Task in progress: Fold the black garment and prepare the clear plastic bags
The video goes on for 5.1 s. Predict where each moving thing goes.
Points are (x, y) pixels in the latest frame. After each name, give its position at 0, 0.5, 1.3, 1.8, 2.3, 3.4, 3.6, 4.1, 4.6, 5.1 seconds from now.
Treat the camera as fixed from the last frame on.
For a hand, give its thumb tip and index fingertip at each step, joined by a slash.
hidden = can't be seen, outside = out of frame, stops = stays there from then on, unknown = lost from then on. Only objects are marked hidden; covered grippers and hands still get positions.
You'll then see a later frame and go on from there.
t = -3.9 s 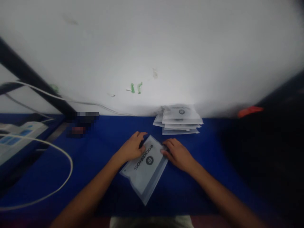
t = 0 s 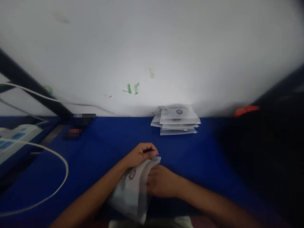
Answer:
frosted plastic zip bag with logo: (134, 189) (148, 163) (141, 125) stops
black fabric garment: hidden hidden (158, 169) (162, 171) (156, 169) (137, 165) (147, 169) (155, 162) (156, 159) (162, 174)
left hand: (158, 154)/(157, 156) (143, 151)/(137, 156) (132, 116)/(130, 112) (153, 171)/(166, 158) (152, 170)/(158, 151) (92, 162)/(92, 159) (111, 163)/(111, 149) (142, 138)/(141, 135) (133, 151)/(133, 152) (151, 185)/(158, 169)
right hand: (143, 188)/(141, 188) (154, 162)/(151, 162) (159, 180)/(154, 178) (178, 171)/(166, 164) (167, 177)/(155, 173) (170, 193)/(170, 181) (183, 182)/(180, 178) (186, 142)/(184, 138) (189, 157)/(183, 155) (189, 131)/(186, 123)

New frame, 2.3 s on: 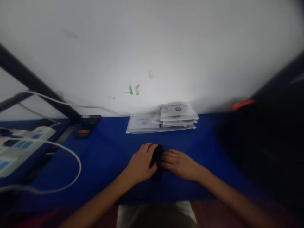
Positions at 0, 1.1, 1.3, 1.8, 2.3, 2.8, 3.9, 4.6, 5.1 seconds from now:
frosted plastic zip bag with logo: (178, 110) (178, 110) (178, 110) (178, 110) (178, 110) (178, 110) (152, 169) (150, 170) (144, 162)
black fabric garment: (157, 160) (140, 157) (149, 159) (157, 154) (157, 151) (162, 162) (162, 156) stops
left hand: (154, 162)/(159, 145) (102, 156)/(101, 154) (118, 156)/(117, 145) (144, 134)/(143, 132) (137, 146)/(137, 146) (154, 174)/(159, 161) (156, 143)/(155, 147) (155, 140)/(153, 147) (145, 132)/(143, 137)
right hand: (168, 168)/(158, 164) (171, 181)/(171, 171) (183, 171)/(180, 168) (185, 136)/(183, 133) (188, 150)/(183, 149) (187, 126)/(184, 118) (159, 160)/(153, 160) (161, 149)/(156, 150) (161, 168)/(152, 169)

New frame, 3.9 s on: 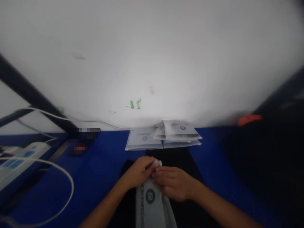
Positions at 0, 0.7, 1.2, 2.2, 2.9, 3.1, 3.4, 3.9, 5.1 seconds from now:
frosted plastic zip bag with logo: (153, 199) (150, 201) (143, 191) (158, 168) (139, 159) (138, 162) (141, 151) (143, 140) (142, 140)
black fabric garment: hidden hidden hidden hidden (155, 190) (155, 193) (156, 188) (161, 175) (153, 173)
left hand: (158, 164)/(157, 169) (157, 161)/(154, 168) (145, 150)/(143, 156) (140, 169)/(139, 160) (127, 147)/(123, 150) (128, 149)/(124, 153) (131, 138)/(128, 142) (151, 139)/(150, 132) (140, 168)/(142, 149)
right hand: (161, 188)/(154, 186) (164, 172)/(158, 174) (164, 202)/(154, 202) unknown

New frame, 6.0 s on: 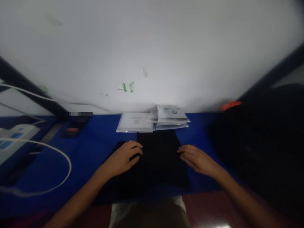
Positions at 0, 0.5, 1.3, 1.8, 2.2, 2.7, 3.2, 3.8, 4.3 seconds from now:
frosted plastic zip bag with logo: (172, 113) (172, 113) (172, 113) (171, 112) (147, 163) (143, 176) (139, 177) (137, 173) (139, 172)
black fabric garment: (154, 163) (152, 159) (165, 179) stops
left hand: (139, 156)/(143, 156) (137, 134)/(138, 135) (139, 193)/(143, 183) (146, 170)/(150, 154) (137, 130)/(139, 125) (153, 140)/(149, 146) (151, 138)/(146, 144) (151, 136)/(146, 142) (151, 138)/(151, 139)
right hand: (183, 159)/(180, 159) (176, 134)/(174, 131) (175, 159)/(173, 152) (174, 115)/(170, 113) (153, 167)/(151, 166) (157, 149)/(153, 148) (154, 165)/(153, 164) (156, 164)/(150, 161) (144, 162)/(148, 163)

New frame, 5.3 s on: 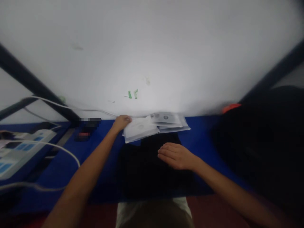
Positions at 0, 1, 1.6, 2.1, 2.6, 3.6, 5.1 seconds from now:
frosted plastic zip bag with logo: (166, 118) (166, 118) (166, 118) (166, 118) (166, 118) (165, 119) (159, 169)
black fabric garment: (157, 158) (156, 157) (160, 161) (160, 164) (157, 161) (156, 168) (156, 168)
left hand: (132, 120)/(131, 121) (132, 154)/(139, 155) (142, 161)/(152, 154) (145, 171)/(149, 159) (141, 135)/(142, 132) (146, 178)/(152, 165) (180, 145)/(180, 149)
right hand: (165, 159)/(158, 157) (179, 156)/(171, 150) (180, 156)/(175, 156) (189, 160)/(181, 156) (179, 136)/(178, 131) (167, 123)/(164, 120) (179, 157)/(175, 157)

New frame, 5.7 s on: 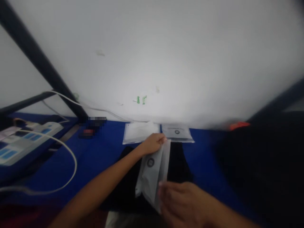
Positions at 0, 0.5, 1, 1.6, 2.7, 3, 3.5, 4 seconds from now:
frosted plastic zip bag with logo: (153, 173) (154, 174) (163, 162) (143, 129) stops
black fabric garment: hidden hidden hidden (154, 172) (160, 168) (154, 166) (149, 172) (158, 176)
left hand: (166, 141)/(162, 145) (164, 140)/(158, 147) (154, 144)/(154, 139) (143, 119)/(142, 117) (162, 180)/(168, 157) (143, 161)/(156, 152) (113, 171)/(119, 164) (140, 163)/(143, 163)
right hand: (167, 211)/(159, 208) (167, 177)/(159, 176) unknown

